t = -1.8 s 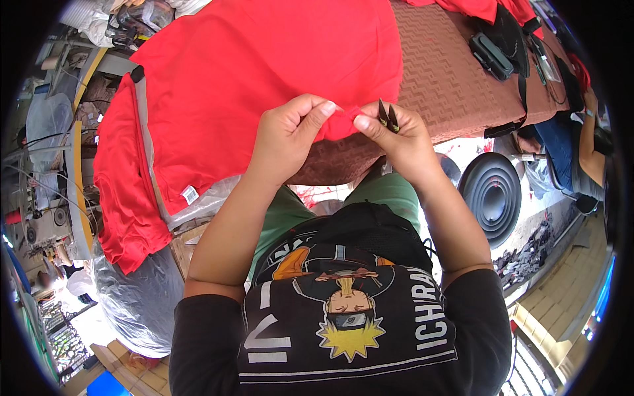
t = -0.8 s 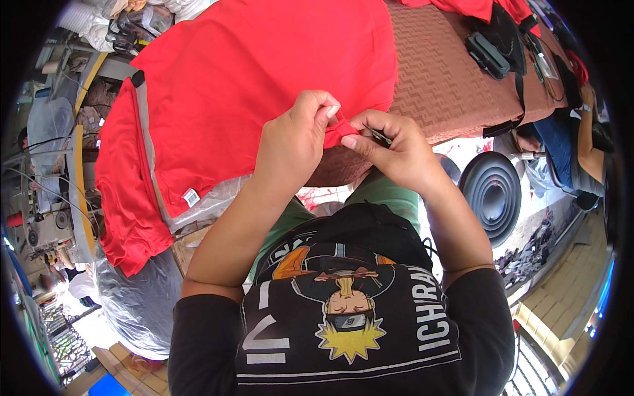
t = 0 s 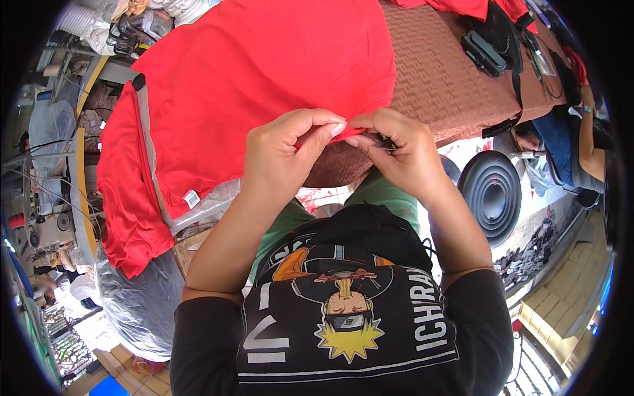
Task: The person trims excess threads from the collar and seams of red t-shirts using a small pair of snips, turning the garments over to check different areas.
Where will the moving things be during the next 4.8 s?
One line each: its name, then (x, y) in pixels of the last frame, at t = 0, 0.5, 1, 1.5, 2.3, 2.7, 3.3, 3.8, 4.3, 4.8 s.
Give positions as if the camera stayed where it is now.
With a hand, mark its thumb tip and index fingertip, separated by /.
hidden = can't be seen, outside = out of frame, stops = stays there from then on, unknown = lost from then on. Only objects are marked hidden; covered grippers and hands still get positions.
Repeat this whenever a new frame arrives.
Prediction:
red t-shirt: (266, 84) (263, 86) (263, 86) (263, 87) (267, 86) (267, 72) (273, 33) (234, 35) (219, 84) (226, 85)
small thread snips: (382, 142) (388, 127) (380, 130) (370, 135) (488, 78) (373, 110) (349, 108) (383, 71) (370, 148) (369, 124)
left hand: (335, 128)/(337, 119) (336, 126)/(336, 120) (338, 125)/(340, 120) (344, 126)/(346, 119) (343, 149)/(347, 129) (335, 109)/(336, 90) (312, 93)/(311, 82) (314, 117)/(288, 109) (278, 105)/(299, 90) (313, 128)/(317, 104)
right hand: (352, 144)/(353, 124) (373, 138)/(376, 118) (365, 141)/(371, 124) (368, 144)/(373, 127) (472, 91)/(478, 72) (355, 109)/(357, 97) (328, 108)/(332, 82) (361, 68)/(357, 56) (351, 139)/(353, 131) (336, 126)/(337, 111)

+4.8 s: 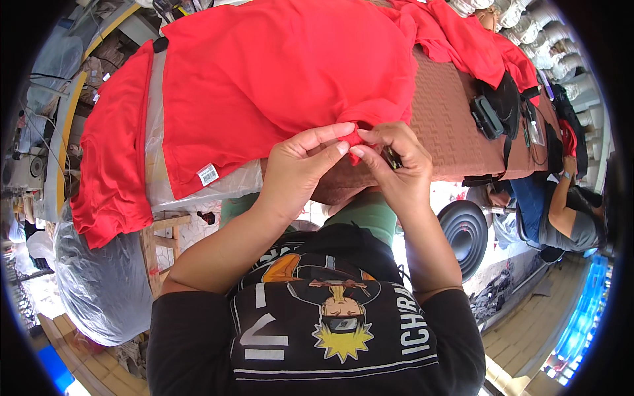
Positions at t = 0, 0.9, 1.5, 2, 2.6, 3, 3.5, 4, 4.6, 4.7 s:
red t-shirt: (285, 79) (292, 83) (291, 85) (297, 87) (303, 74) (327, 63) (314, 75) (305, 74) (318, 62) (320, 62)
small thread snips: (390, 156) (381, 161) (375, 155) (423, 136) (508, 131) (438, 110) (439, 137) (395, 142) (426, 148) (425, 143)
left hand: (343, 146)/(350, 126) (350, 149)/(348, 142) (333, 133)/(339, 132) (295, 179)/(293, 176) (379, 113)/(400, 103) (381, 3)/outside (275, 120)/(279, 113) (348, 117)/(347, 104) (370, 90)/(384, 63) (376, 89)/(389, 58)
right hand: (359, 150)/(367, 137) (363, 159)/(373, 146) (370, 161)/(374, 146) (414, 140)/(421, 121) (499, 129)/(499, 114) (406, 101)/(414, 95) (431, 142)/(442, 131) (381, 151)/(392, 133) (400, 134)/(389, 136) (397, 134)/(390, 126)

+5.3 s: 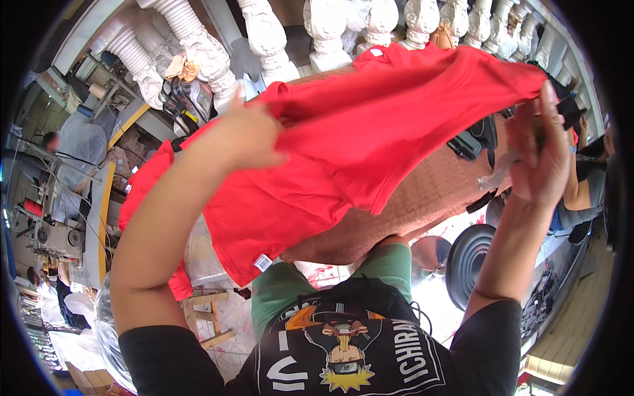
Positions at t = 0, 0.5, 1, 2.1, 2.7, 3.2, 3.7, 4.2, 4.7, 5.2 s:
red t-shirt: (332, 148) (304, 137) (318, 185) (305, 185) (303, 188) (303, 188) (303, 188) (305, 189) (305, 191) (300, 197)
small thread snips: (539, 131) (499, 80) (467, 155) (400, 207) (362, 217) (366, 205) (363, 210) (363, 222) (355, 227) (375, 203)
left hand: (282, 156)/(266, 136) (230, 157)/(199, 112) (307, 214)/(300, 189) (311, 200)/(311, 188) (321, 233)/(323, 199) (316, 228)/(318, 198) (334, 222)/(335, 208) (326, 218)/(329, 217) (327, 216)/(330, 212) (323, 256)/(333, 249)
right hand: (550, 94)/(534, 92) (493, 44)/(487, 55) (450, 161)/(446, 154) (387, 205)/(384, 195) (336, 227)/(339, 222) (347, 210)/(346, 212) (344, 215)/(344, 215) (352, 227)/(351, 216) (347, 233)/(345, 225) (362, 209)/(364, 197)

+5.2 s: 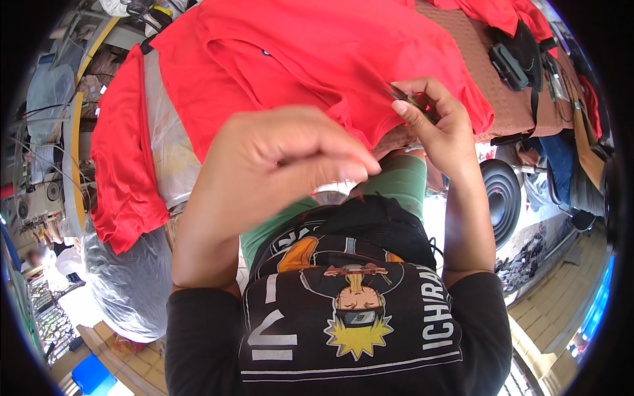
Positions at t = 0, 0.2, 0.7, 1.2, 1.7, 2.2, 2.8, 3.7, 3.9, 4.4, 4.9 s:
small thread snips: (413, 101) (414, 101) (391, 137) (406, 132) (412, 129) (403, 137) (401, 131) (448, 111) (523, 91) (390, 117) (390, 123)
left hand: (352, 172)/(367, 161) (328, 200)/(339, 187) (349, 148)/(355, 131) (347, 134)/(352, 112) (340, 114)/(346, 96) (360, 135)/(363, 128) (358, 138)/(360, 133) (333, 156)/(326, 177) (315, 114)/(325, 115) (336, 113)/(344, 95) (338, 108)/(339, 100)
right hand: (396, 106)/(398, 91) (402, 104)/(403, 91) (381, 143)/(375, 133) (376, 133)/(373, 121) (385, 126)/(387, 121) (389, 137)/(386, 126) (388, 144)/(390, 124) (442, 119)/(445, 103) (514, 98)/(519, 84) (365, 117)/(367, 114) (364, 124)/(367, 123)

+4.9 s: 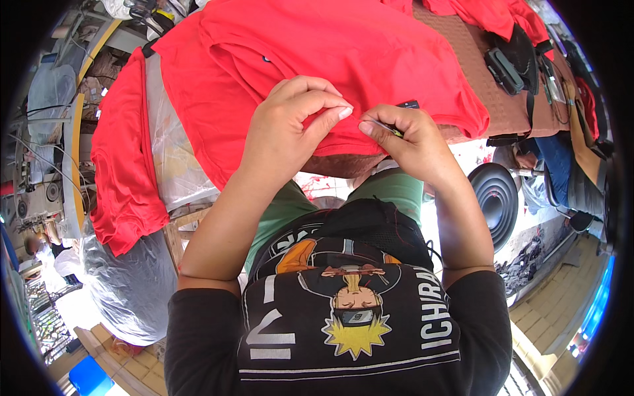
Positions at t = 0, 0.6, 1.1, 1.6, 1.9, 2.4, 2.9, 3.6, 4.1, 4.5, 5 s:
small thread snips: (387, 128) (390, 127) (394, 126) (400, 107) (397, 117) (395, 127) (391, 131) (424, 106) (485, 49) (393, 123) (409, 107)
left hand: (337, 112)/(338, 105) (351, 124)/(350, 114) (350, 128)/(344, 119) (358, 132)/(353, 125) (357, 130)/(352, 123) (351, 122)/(352, 120) (354, 119)/(354, 118) (309, 149)/(294, 153) (321, 122)/(319, 92) (308, 86)/(309, 64) (296, 105)/(296, 88)
right hand: (362, 128)/(365, 128) (368, 127)/(365, 125) (358, 127)/(361, 109) (374, 106)/(381, 109) (369, 114)/(377, 114) (387, 135)/(384, 121) (378, 132)/(377, 127) (413, 112)/(410, 99) (468, 41)/(467, 26) (386, 127)/(383, 106) (403, 109)/(397, 93)

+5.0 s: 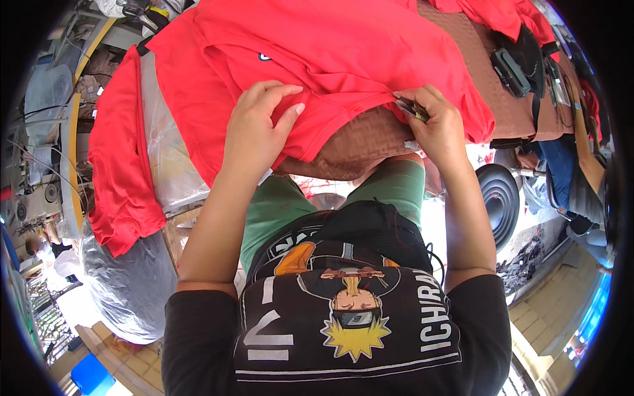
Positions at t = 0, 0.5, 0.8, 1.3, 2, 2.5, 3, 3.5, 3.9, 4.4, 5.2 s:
red t-shirt: (313, 67) (312, 69) (313, 70) (308, 73) (311, 73) (308, 73) (307, 73) (305, 72) (290, 73) (288, 58) (282, 52)
small thread snips: (412, 109) (393, 103) (391, 104) (390, 119) (382, 121) (387, 129) (381, 130) (375, 132) (384, 131) (384, 124) (380, 107)
left hand: (294, 105)/(294, 88) (350, 123)/(349, 108) (348, 121)/(341, 119) (350, 113)/(343, 117) (356, 126)/(349, 122) (361, 114)/(356, 119) (361, 114)/(357, 118) (362, 114)/(360, 118) (363, 113)/(360, 121) (361, 120)/(353, 123) (355, 118)/(351, 120)
right hand: (406, 111)/(400, 94) (378, 100)/(375, 93) (379, 103)/(375, 96) (370, 123)/(368, 113) (368, 122)/(372, 114) (380, 135)/(381, 124) (378, 137)/(379, 125) (375, 137)/(375, 124) (365, 138)/(371, 128) (363, 131)/(366, 127) (363, 116)/(366, 117)

